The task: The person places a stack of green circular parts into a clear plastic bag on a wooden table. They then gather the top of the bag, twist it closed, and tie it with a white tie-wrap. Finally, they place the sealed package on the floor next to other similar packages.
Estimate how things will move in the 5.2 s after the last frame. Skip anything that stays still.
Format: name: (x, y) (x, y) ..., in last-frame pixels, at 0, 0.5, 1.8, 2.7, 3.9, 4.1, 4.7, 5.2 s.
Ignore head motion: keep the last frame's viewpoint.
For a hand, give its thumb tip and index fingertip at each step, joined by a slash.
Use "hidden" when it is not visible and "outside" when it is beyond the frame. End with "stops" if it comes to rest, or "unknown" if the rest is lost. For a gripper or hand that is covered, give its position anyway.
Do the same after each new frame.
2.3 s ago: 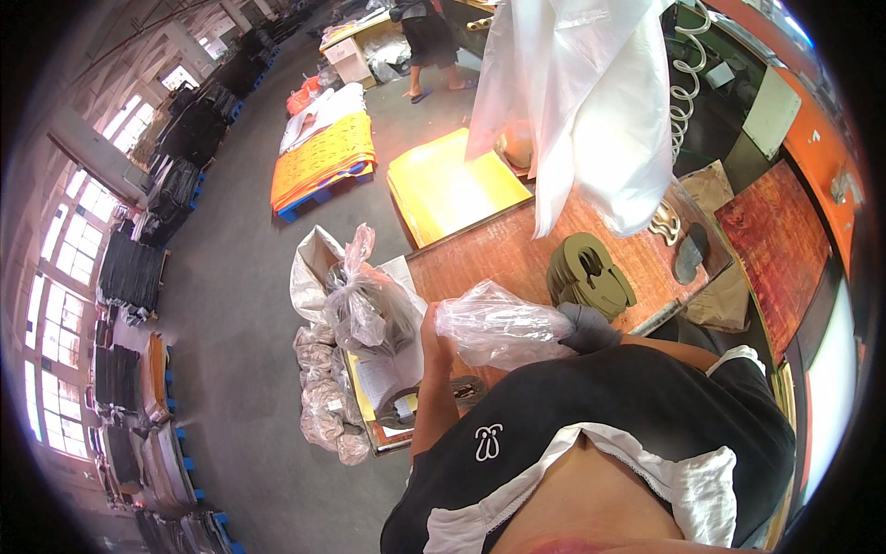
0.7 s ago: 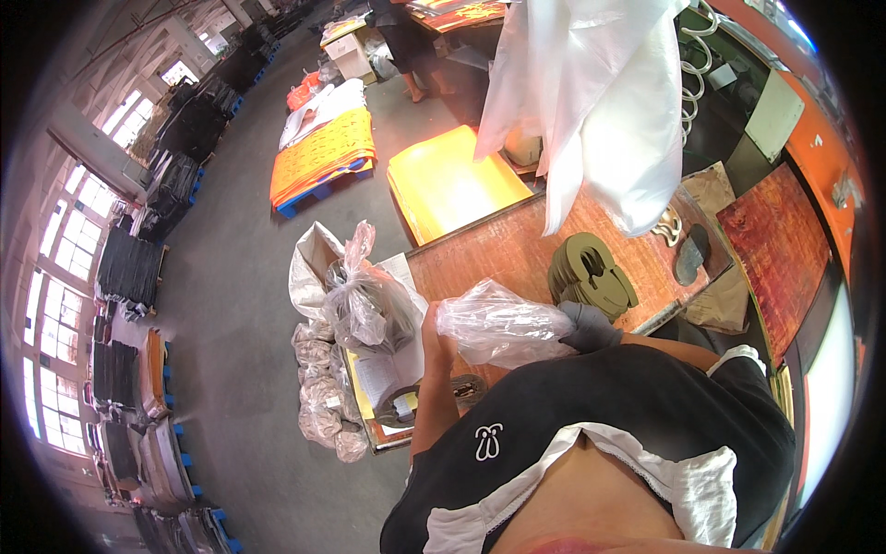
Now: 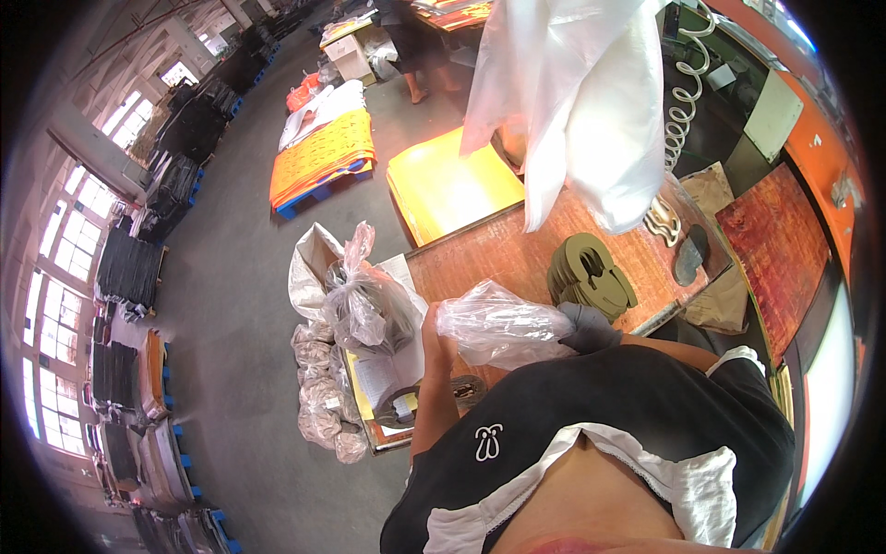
clear plastic bag: (501, 325) (501, 325) (501, 324) (502, 325) (503, 325) (503, 325) (502, 325) (511, 303)
left hand: (452, 314)/(456, 307) (453, 314)/(455, 307) (448, 312)/(456, 308) (451, 311)/(456, 306) (452, 311)/(458, 306) (453, 312)/(457, 305) (450, 310)/(456, 307) (446, 276)/(450, 262)
right hand: (555, 341)/(554, 323) (554, 342)/(554, 324) (553, 340)/(553, 325) (552, 340)/(553, 324) (553, 341)/(553, 325) (553, 341)/(553, 325) (552, 338)/(553, 324) (562, 323)/(561, 308)

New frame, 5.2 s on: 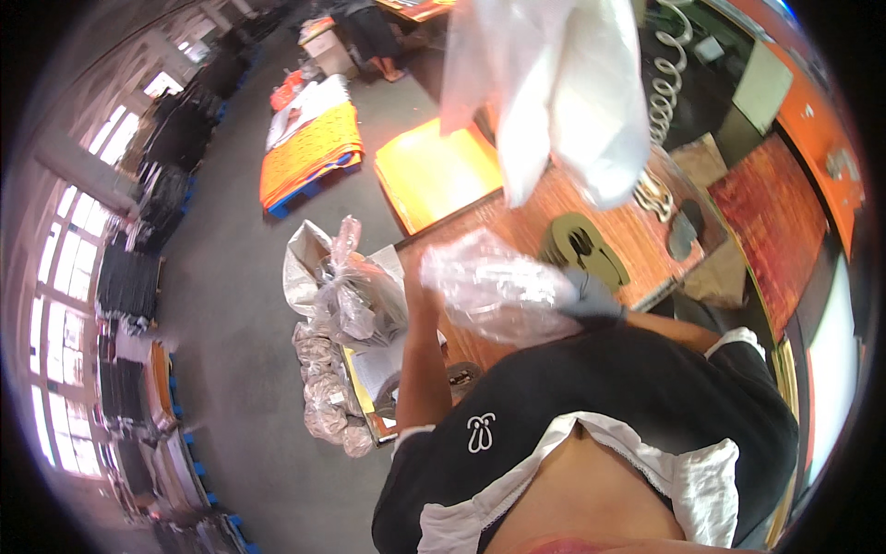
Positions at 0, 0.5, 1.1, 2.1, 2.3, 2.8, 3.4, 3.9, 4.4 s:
clear plastic bag: (500, 288) (568, 274) (577, 280) (561, 295) (554, 299) (575, 276) (565, 284) (572, 280) (569, 271)
left hand: (433, 265)/(436, 251) (524, 214)/(525, 199) (537, 201)/(540, 187) (531, 232)/(532, 230) (523, 242)/(522, 240) (545, 285)/(542, 282) (544, 328)/(537, 323) (526, 262)/(524, 261) (543, 229)/(539, 223)
right hand: (553, 305)/(551, 291) (616, 274)/(612, 283) (628, 269)/(617, 282) (608, 311)/(606, 309) (603, 306)/(605, 302) (612, 311)/(623, 296) (598, 339)/(600, 337) (614, 314)/(618, 296) (567, 291)/(578, 254)

